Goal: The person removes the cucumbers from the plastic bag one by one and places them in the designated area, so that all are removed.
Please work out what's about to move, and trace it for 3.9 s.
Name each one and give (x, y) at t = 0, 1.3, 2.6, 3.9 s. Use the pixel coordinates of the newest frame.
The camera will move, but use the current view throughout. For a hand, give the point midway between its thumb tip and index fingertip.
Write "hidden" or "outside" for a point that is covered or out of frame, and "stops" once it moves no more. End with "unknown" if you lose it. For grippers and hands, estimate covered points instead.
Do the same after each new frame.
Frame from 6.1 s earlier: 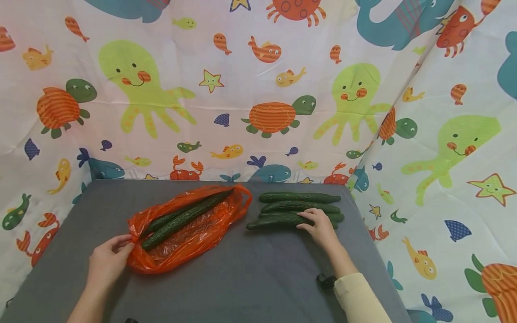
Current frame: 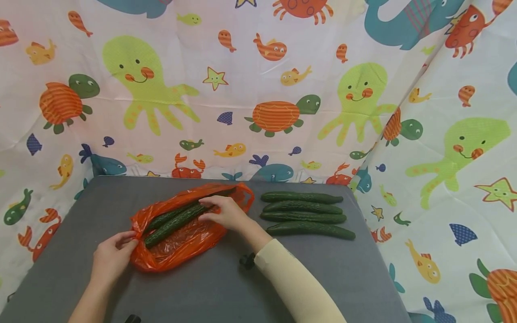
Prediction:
green cucumber: (188, 215) (189, 219) (195, 227) (187, 213)
right hand: (202, 208) (200, 212) (201, 223) (196, 211)

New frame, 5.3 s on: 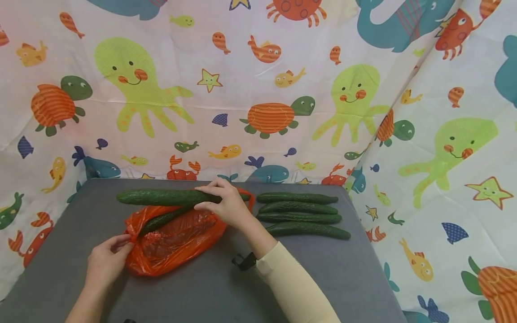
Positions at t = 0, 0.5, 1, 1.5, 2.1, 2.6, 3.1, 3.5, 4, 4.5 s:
green cucumber: (183, 197) (197, 185) (214, 176) (244, 162) (249, 177) (262, 194) (281, 212) (288, 226) (297, 238) (300, 242)
right hand: (199, 198) (210, 189) (228, 182) (250, 172) (263, 183) (272, 197) (286, 211) (294, 225) (302, 235) (303, 238)

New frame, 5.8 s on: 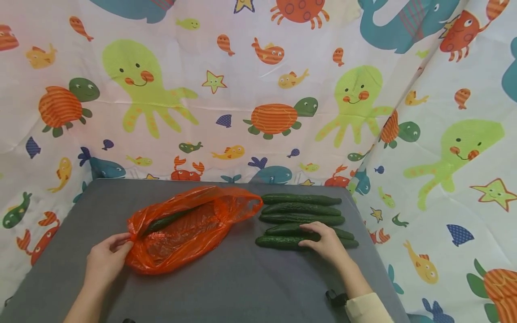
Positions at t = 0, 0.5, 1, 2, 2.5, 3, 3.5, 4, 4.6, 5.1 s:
green cucumber: (170, 220) (170, 220) (170, 220) (170, 220) (170, 220) (177, 215) (176, 214) (181, 223) (184, 223) (175, 218)
right hand: (300, 234) (275, 221) (254, 217) (203, 219) (183, 216) (181, 214) (181, 213) (185, 218) (188, 220) (185, 214)

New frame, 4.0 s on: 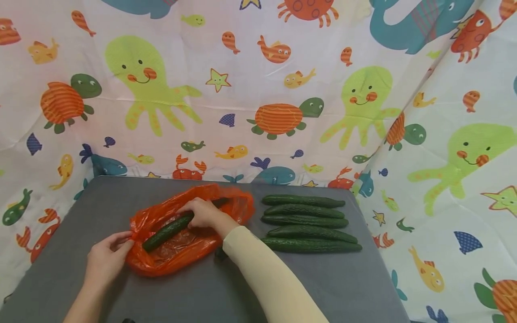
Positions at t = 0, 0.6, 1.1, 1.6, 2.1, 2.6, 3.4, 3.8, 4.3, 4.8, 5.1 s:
green cucumber: (183, 223) (185, 223) (177, 218) (160, 216) (144, 216) (154, 210) (209, 208) (230, 211) (256, 221) (282, 236) (293, 245)
right hand: (186, 217) (190, 220) (187, 214) (174, 212) (166, 212) (178, 207) (223, 206) (241, 210) (263, 221) (287, 235) (296, 243)

